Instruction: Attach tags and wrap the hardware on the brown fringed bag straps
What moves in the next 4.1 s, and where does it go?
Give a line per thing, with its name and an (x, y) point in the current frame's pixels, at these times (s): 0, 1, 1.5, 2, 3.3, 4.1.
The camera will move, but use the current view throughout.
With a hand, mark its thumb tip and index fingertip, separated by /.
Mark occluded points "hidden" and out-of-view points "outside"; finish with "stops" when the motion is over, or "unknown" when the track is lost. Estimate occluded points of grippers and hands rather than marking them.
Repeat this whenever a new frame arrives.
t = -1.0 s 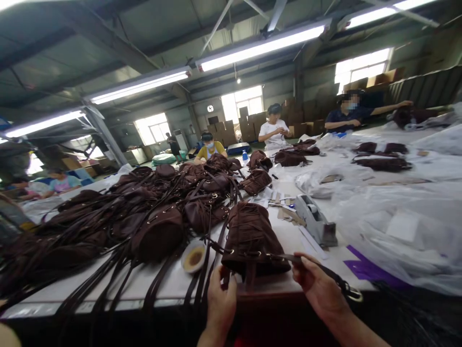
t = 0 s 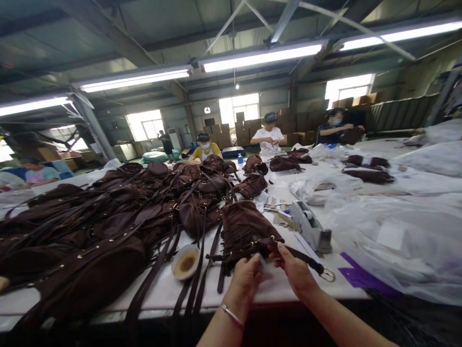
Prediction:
brown fringed bag with straps: (247, 233) (254, 225) (251, 230) (264, 222) (253, 232) (252, 232)
left hand: (260, 251)/(259, 257) (213, 266)/(221, 268) (263, 254)/(261, 254) (263, 226)/(263, 217) (280, 293)/(282, 285) (283, 335)/(286, 315)
right hand: (277, 245)/(272, 246) (306, 211)/(298, 211) (297, 248)/(291, 246) (297, 268)/(292, 269) (307, 288)/(300, 282) (291, 265)/(293, 265)

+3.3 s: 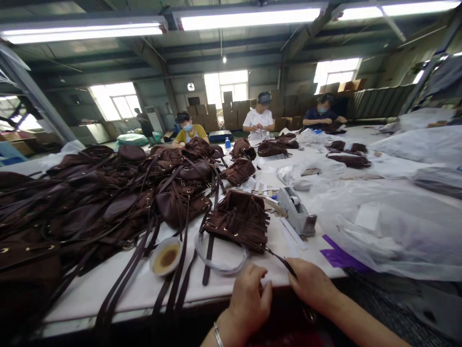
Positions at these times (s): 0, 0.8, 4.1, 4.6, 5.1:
brown fringed bag with straps: (239, 221) (238, 220) (253, 195) stops
left hand: (266, 284)/(269, 276) (268, 324)/(271, 303) (366, 219)/(369, 219) (361, 214)/(363, 216) (286, 250)/(284, 251)
right hand: (292, 274)/(285, 268) (278, 254)/(280, 254) unknown

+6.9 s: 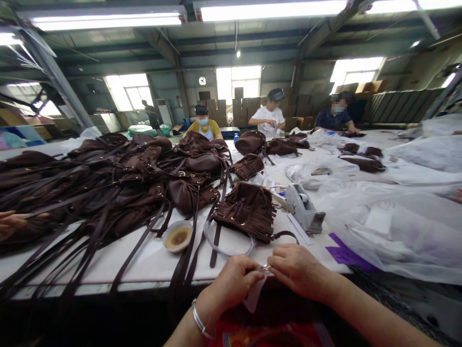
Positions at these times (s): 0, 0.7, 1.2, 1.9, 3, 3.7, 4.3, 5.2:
white tissue sleeve: (255, 291) (252, 294) (249, 291) (250, 295) (254, 294) (269, 277) (267, 275) (265, 271)
left hand: (262, 274)/(261, 287) (261, 274)/(256, 289) (264, 274)/(267, 272) (268, 274)/(268, 289) (265, 266)/(265, 286) (273, 275)/(275, 286) (273, 261)/(274, 269) (270, 272)/(271, 249)
right hand: (271, 268)/(277, 274) (279, 268)/(280, 271) (277, 270)/(278, 275) (275, 270)/(278, 273) (274, 270)/(279, 278) (280, 265)/(281, 266) (288, 252)/(283, 252) (277, 262)/(276, 264)

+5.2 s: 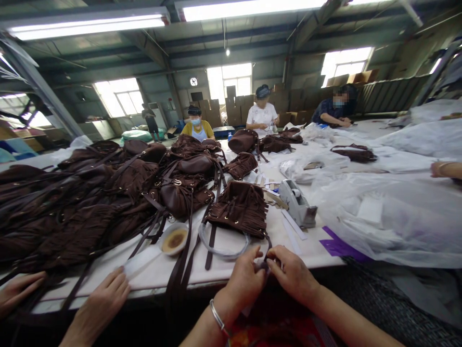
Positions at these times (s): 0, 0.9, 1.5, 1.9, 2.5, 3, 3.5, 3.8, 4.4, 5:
white tissue sleeve: (258, 270) (262, 271) (260, 270) (262, 269) (273, 271) (252, 259) (252, 262) (263, 258) (265, 261) (255, 273)
left hand: (264, 271)/(265, 248) (261, 296)/(264, 284) (257, 306)/(259, 292) (253, 308)/(253, 311) (277, 311)/(269, 319) (244, 273)/(248, 279) (246, 281)/(251, 288) (265, 295)/(261, 296) (261, 297)/(259, 296) (250, 282)/(247, 279)
right hand: (271, 261)/(269, 263) (271, 248)/(271, 252) (269, 229)/(272, 234) (269, 238)/(268, 241) (263, 237)/(263, 241) (271, 232)/(271, 236) (271, 234)/(271, 237) (273, 226)/(271, 229) (277, 238)/(263, 239) (263, 273)/(262, 276)

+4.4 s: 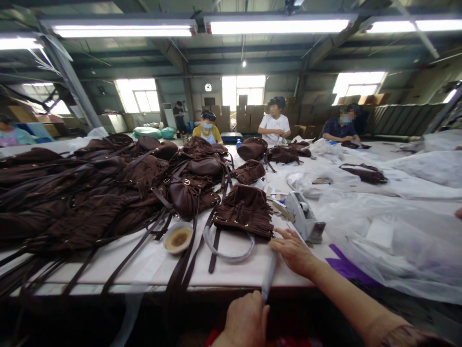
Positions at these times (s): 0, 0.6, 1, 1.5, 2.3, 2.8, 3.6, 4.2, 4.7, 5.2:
brown fringed bag with straps: (244, 211) (245, 211) (246, 211) (248, 211) (248, 209) (247, 210) (250, 210) (254, 209) (254, 213) (253, 216)
white tissue sleeve: (269, 272) (259, 282) (270, 268) (271, 262) (271, 269) (268, 266) (269, 259) (269, 258) (265, 266) (261, 265)
left hand: (263, 309)/(261, 308) (254, 291)/(251, 288) (254, 292)/(256, 303) (264, 264)/(265, 269) (264, 270)/(263, 272) (257, 260)/(261, 263) (266, 257)/(262, 262) (265, 259)/(263, 261) (261, 271)/(260, 273) (267, 281)/(266, 265)
right hand: (283, 249)/(269, 248) (267, 284)/(266, 287) (275, 272)/(278, 281) (279, 279)/(276, 280) (274, 263)/(274, 265) (273, 260)/(274, 268) (277, 272)/(271, 272) (276, 258)/(278, 261) (272, 265)/(270, 266) (265, 266)/(268, 268)

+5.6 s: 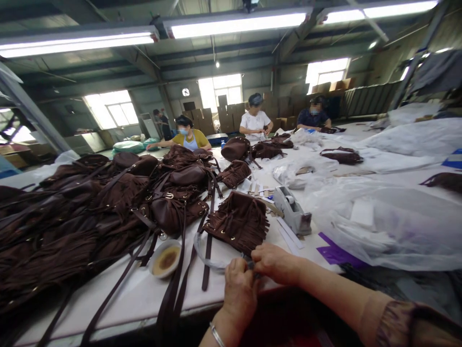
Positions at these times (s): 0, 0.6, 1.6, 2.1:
narrow cardboard strip: (290, 234) (287, 230) (280, 263) (267, 281)
left hand: (254, 279)/(257, 278) (249, 276)/(253, 278) (250, 268)/(250, 277) (254, 259)/(250, 267)
right hand: (258, 275)/(261, 275) (279, 246)/(279, 249) (289, 265)/(295, 280) (279, 284)/(287, 298)

